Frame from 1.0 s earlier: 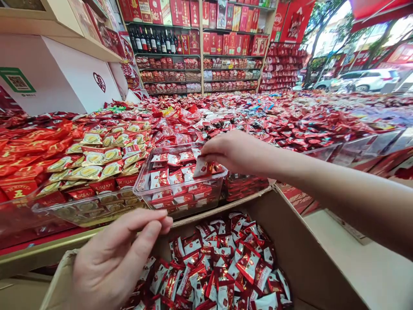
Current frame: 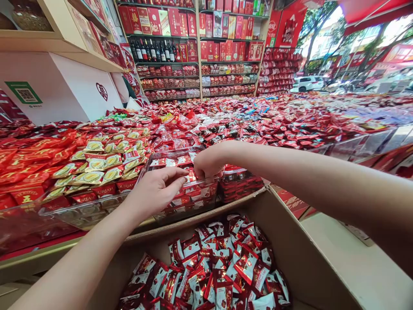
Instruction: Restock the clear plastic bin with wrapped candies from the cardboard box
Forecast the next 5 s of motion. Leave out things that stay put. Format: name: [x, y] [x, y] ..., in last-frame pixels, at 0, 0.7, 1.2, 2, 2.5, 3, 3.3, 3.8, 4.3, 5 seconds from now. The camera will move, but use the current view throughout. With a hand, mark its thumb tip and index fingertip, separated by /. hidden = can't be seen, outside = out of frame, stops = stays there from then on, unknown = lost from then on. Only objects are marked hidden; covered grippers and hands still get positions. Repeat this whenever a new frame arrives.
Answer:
left hand: [187, 180]/[191, 177] [172, 279]/[190, 272] [169, 214]/[183, 207] [179, 181]/[183, 176] [186, 178]/[190, 180] [200, 169]/[204, 184] [204, 169]/[211, 179] [210, 174]/[211, 197] [203, 179]/[206, 196] [205, 181]/[207, 198]
right hand: [211, 181]/[207, 187] [223, 221]/[220, 226] [207, 186]/[208, 184] [201, 170]/[201, 170] [201, 170]/[201, 168] [205, 163]/[206, 164] [204, 165]/[205, 166] [207, 173]/[203, 175] [207, 175]/[200, 181] [209, 178]/[204, 185]

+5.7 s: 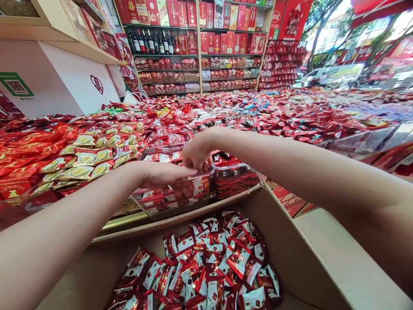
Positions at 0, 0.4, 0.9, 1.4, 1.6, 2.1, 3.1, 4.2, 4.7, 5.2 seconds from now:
red and white wrapped candy: hidden hidden hidden [186, 264] [184, 259] [178, 270] [175, 249] [173, 170] [174, 172] [174, 173]
left hand: [200, 171]/[199, 197] [197, 176]/[197, 185] [168, 258]/[171, 248] [186, 263]/[191, 276] [184, 260]/[189, 255] [175, 266]/[185, 240] [178, 255]/[169, 232] [174, 258]/[176, 244] [174, 259]/[178, 246] [176, 261]/[181, 250]
right hand: [201, 169]/[195, 177] [197, 168]/[194, 175] [249, 276]/[244, 261] [191, 275]/[196, 275] [191, 259]/[204, 265] [189, 254]/[177, 240] [187, 240]/[186, 234] [181, 174]/[176, 176] [185, 178]/[183, 183] [188, 176]/[182, 184]

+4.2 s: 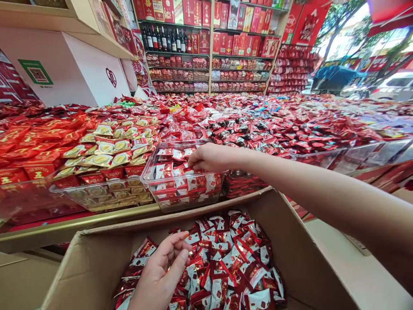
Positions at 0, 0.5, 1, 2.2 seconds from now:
left hand: [187, 249]/[188, 236] [186, 250]/[189, 239] [188, 252]/[192, 243] [157, 254]/[162, 253]
right hand: [197, 169]/[191, 171] [201, 173]/[197, 178] [203, 172]/[196, 179] [198, 191]/[193, 196]

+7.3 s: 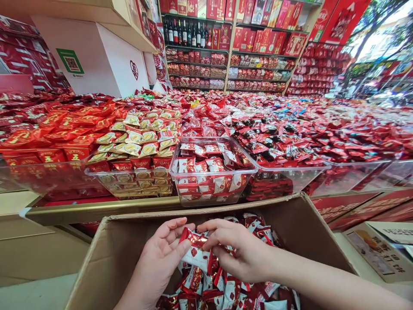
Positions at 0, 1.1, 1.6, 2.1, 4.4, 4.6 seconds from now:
red and white wrapped candy: [196, 250] [201, 164] [207, 165] [213, 165] [217, 163] [217, 163]
right hand: [224, 255]/[202, 255] [207, 173]/[206, 170] [200, 182]/[206, 183] [215, 163]/[218, 161] [205, 278]/[188, 259] [201, 252]/[203, 248]

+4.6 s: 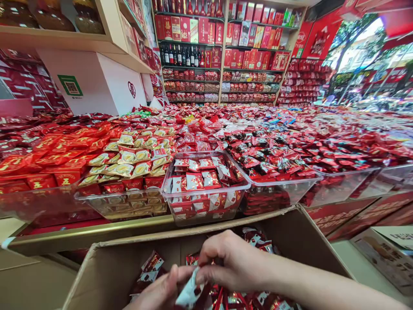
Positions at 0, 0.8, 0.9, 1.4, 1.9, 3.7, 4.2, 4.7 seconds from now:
red and white wrapped candy: hidden hidden hidden [197, 277] [194, 265] [180, 186] [188, 159] [191, 161]
left hand: [180, 266]/[205, 279] [184, 290]/[184, 283] [184, 287]/[182, 287] [190, 265]/[187, 270] [190, 265]/[192, 272] unknown
right hand: [196, 280]/[199, 275] [228, 274]/[228, 267] [229, 280]/[228, 273] [199, 285]/[200, 286] [198, 258]/[198, 264] [190, 194]/[190, 195] [197, 162]/[196, 164] [194, 301]/[203, 300]

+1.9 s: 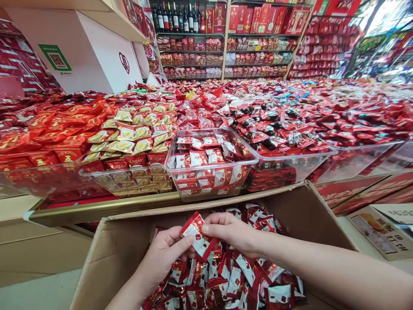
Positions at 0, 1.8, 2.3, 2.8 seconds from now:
red and white wrapped candy: [199, 235] [182, 159] [189, 137] [192, 138]
right hand: [203, 229]/[202, 235] [193, 167]/[193, 169] [198, 140]/[197, 143] [200, 264]/[209, 264]

